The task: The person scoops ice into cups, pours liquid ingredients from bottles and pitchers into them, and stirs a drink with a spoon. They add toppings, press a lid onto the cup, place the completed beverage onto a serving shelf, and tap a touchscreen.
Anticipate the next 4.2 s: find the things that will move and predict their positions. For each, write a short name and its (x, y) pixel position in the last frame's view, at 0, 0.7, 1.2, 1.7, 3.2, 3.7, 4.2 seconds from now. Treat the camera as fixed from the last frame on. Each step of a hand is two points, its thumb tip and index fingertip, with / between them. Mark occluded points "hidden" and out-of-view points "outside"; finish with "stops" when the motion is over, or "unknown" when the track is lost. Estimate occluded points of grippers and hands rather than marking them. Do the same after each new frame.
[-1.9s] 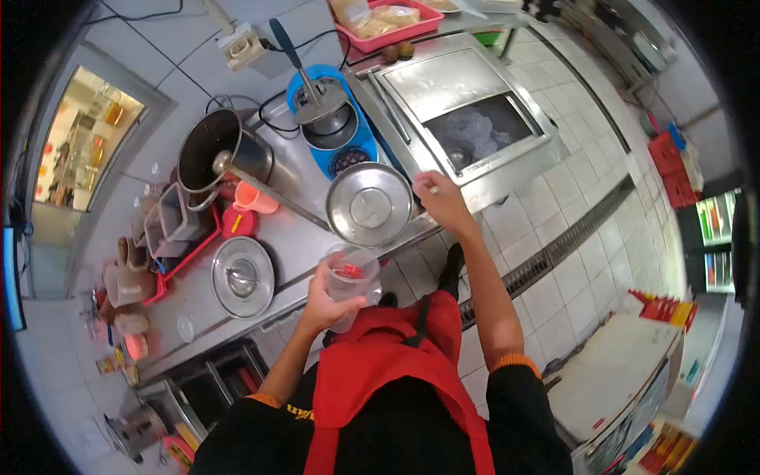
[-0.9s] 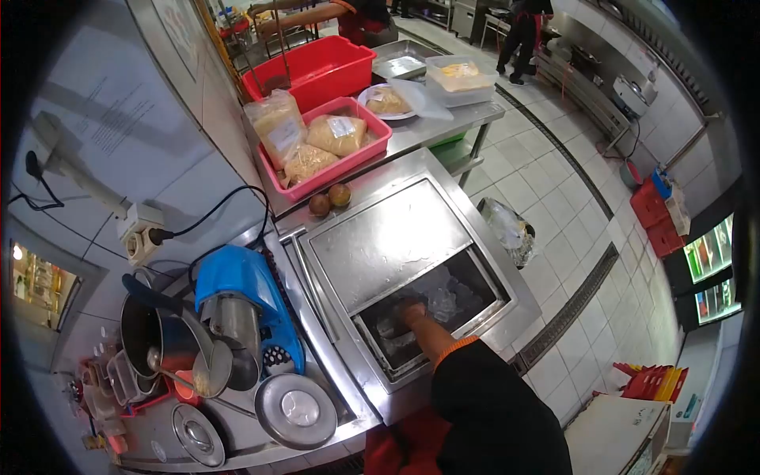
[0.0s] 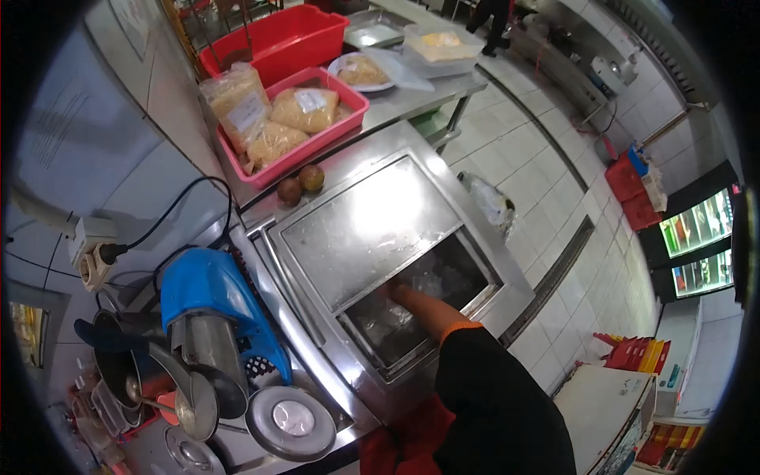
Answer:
clear plastic cup: hidden outside outside (381, 461) (402, 300) (387, 323) outside
metal ice scoop: hidden hidden (374, 314) (414, 313) (459, 256) (428, 296) (394, 366)
left hand: (325, 435)/(319, 436) outside outside (414, 464)/(356, 446) (429, 312)/(391, 283) (415, 326)/(365, 301) outside
right hand: (371, 277)/(369, 267) (379, 274)/(376, 265) (376, 298)/(368, 295) (428, 291)/(409, 292) (486, 221)/(453, 223) (440, 277)/(433, 272) (391, 343)/(383, 335)

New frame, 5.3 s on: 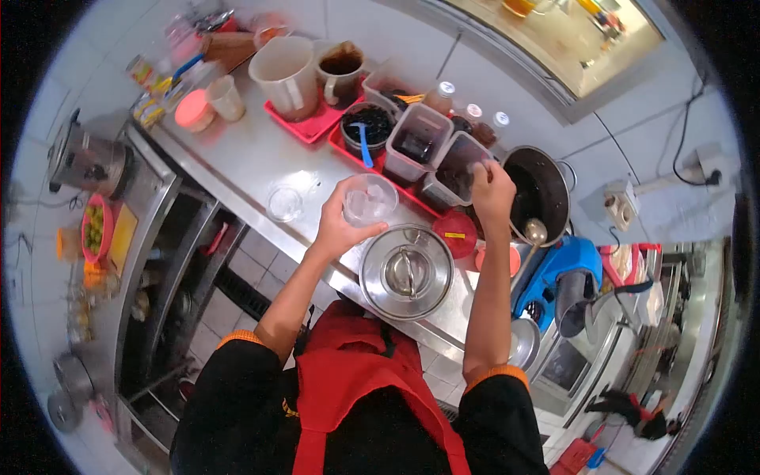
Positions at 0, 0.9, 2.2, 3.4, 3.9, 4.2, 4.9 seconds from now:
clear plastic cup: (369, 203) (337, 184) hidden (343, 177) stops
bottle of amber syrup: (437, 101) (437, 101) (470, 59) (275, 212) (262, 192) (254, 183) (262, 164)
white bottle cap: (446, 89) (446, 89) (489, 10) (380, 257) stops
left hand: (385, 227)/(365, 181) (353, 210)/(336, 168) (453, 106)/(417, 42) (290, 245)/(293, 204) (278, 213)/(271, 183) (271, 199)/(261, 172) (276, 178)/(270, 152)
right hand: (481, 165)/(480, 170) (485, 113)/(489, 97) (478, 22)/(493, 23) (380, 267)/(386, 252) (404, 79)/(408, 74) (364, 128)/(370, 127) (401, 72)/(401, 71)

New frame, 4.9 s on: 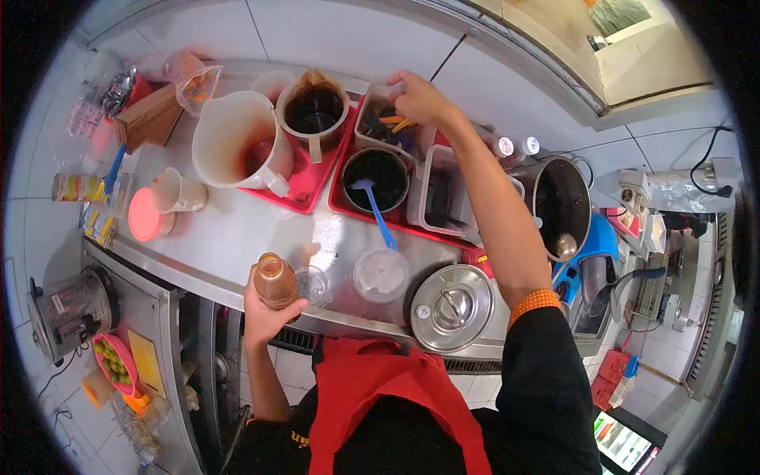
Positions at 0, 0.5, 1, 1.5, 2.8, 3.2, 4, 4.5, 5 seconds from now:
bottle of amber syrup: (275, 283) (289, 276) (283, 288) (284, 292) (333, 301) (315, 305) (316, 301) (319, 305) (321, 309)
small metal ladle: hidden hidden hidden (398, 140) (440, 359) (435, 361) (440, 349) (434, 339) (432, 340)
black-handled scissors: hidden hidden (394, 122) (394, 106) stops
left hand: (307, 302)/(279, 268) (322, 297)/(297, 262) (320, 310)/(292, 276) (318, 315)/(288, 277) (346, 326)/(329, 285) (330, 328)/(322, 286) (325, 317)/(325, 290) (324, 322)/(322, 299) (334, 326)/(327, 295)
right hand: (391, 98)/(387, 91) (396, 130)/(394, 134) (385, 105)/(386, 121) (426, 169)/(428, 160) (505, 283)/(508, 275) (487, 289)/(490, 283) (481, 280)/(490, 281) (475, 274)/(478, 265) (476, 273)/(484, 270)

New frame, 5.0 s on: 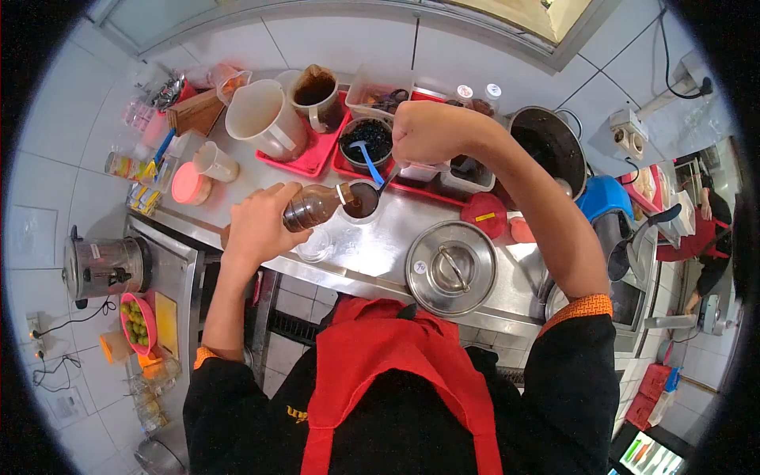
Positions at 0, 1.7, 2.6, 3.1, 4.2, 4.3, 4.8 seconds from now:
bottle of amber syrup: (297, 213) (297, 228) (330, 243) (364, 271) (380, 201) (406, 136) (435, 80)
white bottle cap: (420, 266) (420, 266) (423, 263) (390, 256) (422, 153) (440, 81) (442, 54)
small metal ladle: (361, 199) (362, 177) (373, 90) stops
left hand: (305, 227)/(300, 195) (319, 229)/(296, 213) (361, 268)/(335, 223) (374, 303)/(381, 252) (356, 223)/(422, 208) (415, 178)/(445, 126) (273, 131)/(261, 102)
right hand: (407, 155)/(422, 159) (413, 245)/(412, 233) (424, 268)/(425, 257) (431, 271)/(388, 257) (455, 179)/(418, 147) (472, 100)/(442, 66) (453, 62)/(440, 49)

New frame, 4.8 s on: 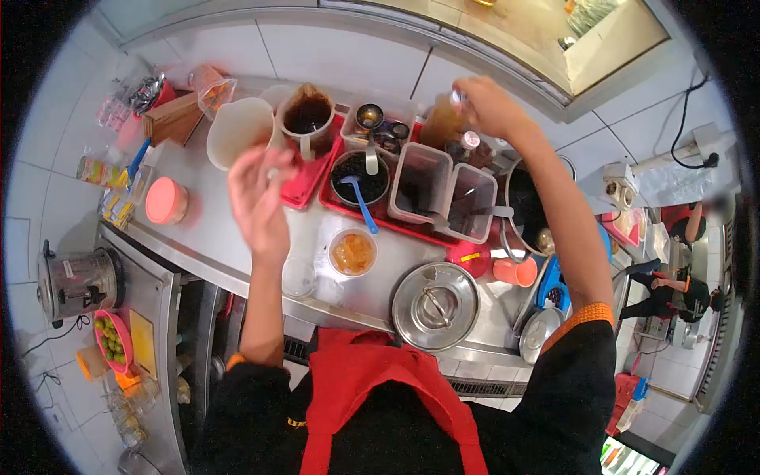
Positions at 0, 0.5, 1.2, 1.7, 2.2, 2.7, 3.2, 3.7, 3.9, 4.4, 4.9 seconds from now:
clear plastic cup: (353, 252) (351, 254) (329, 181) (343, 175) (349, 195) (350, 193) (351, 191) (332, 180) (325, 171) (297, 181) (283, 231)
bottle of amber syrup: (443, 122) (424, 139) stops
white bottle cap: (457, 97) (433, 129) stops
small metal ladle: (369, 118) (367, 116) (342, 138) (355, 155) (372, 176) (361, 180) (346, 154) (347, 150) (335, 144) (375, 111) (358, 128)
blue plastic spoon: (361, 202) (361, 202) (361, 202) (361, 202) (361, 202) (361, 202) (361, 202) (361, 202) (361, 202) (361, 202) (353, 185)
left hand: (273, 196)/(256, 148) (363, 278)/(342, 233) (363, 209)/(324, 162) (373, 208)/(344, 168) (360, 197)/(331, 161) unknown
right hand: (465, 106)/(454, 89) (363, 137)/(377, 135) (423, 216)/(428, 217) (423, 242)/(423, 229) (435, 278)/(449, 265) (438, 279)/(450, 265) (433, 259)/(433, 244) (418, 229)/(416, 224) (405, 211)/(408, 208) (395, 134)/(395, 133) (367, 219)/(371, 195)

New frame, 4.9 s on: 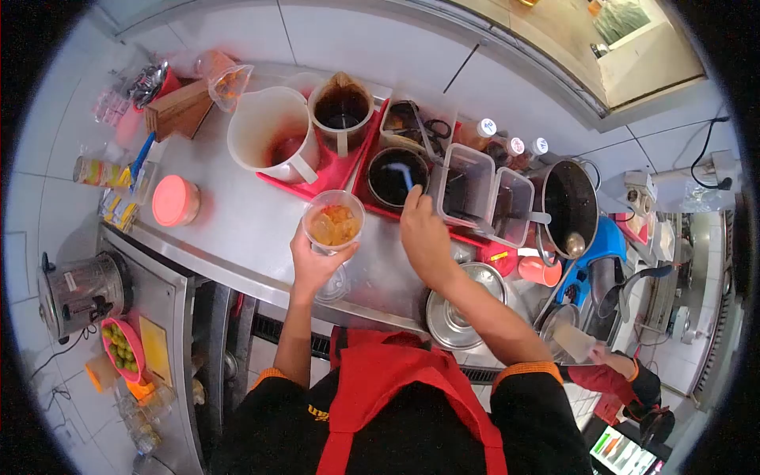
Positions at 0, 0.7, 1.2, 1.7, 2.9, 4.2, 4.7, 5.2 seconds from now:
clear plastic cup: (332, 223) (336, 219) (346, 216) (349, 210) (377, 191) (343, 205) (363, 196) (359, 190)
blue plastic spoon: (406, 177) (398, 165) (378, 178) (390, 182) (443, 219) (406, 198) (399, 228) (402, 230)
left hand: (356, 244)/(326, 208) (347, 241)/(324, 205) (353, 236)/(335, 198) (348, 234)/(331, 192) (403, 225)/(376, 169) (350, 229)/(329, 195) (374, 221)/(347, 178) (379, 219)/(351, 171)
right hand: (414, 213)/(420, 188) (415, 204)/(419, 194) (404, 193)/(396, 195) (418, 201)/(410, 200) (447, 239)/(453, 213) (424, 204)/(414, 197) (414, 246)/(414, 219) (419, 278)/(407, 245)

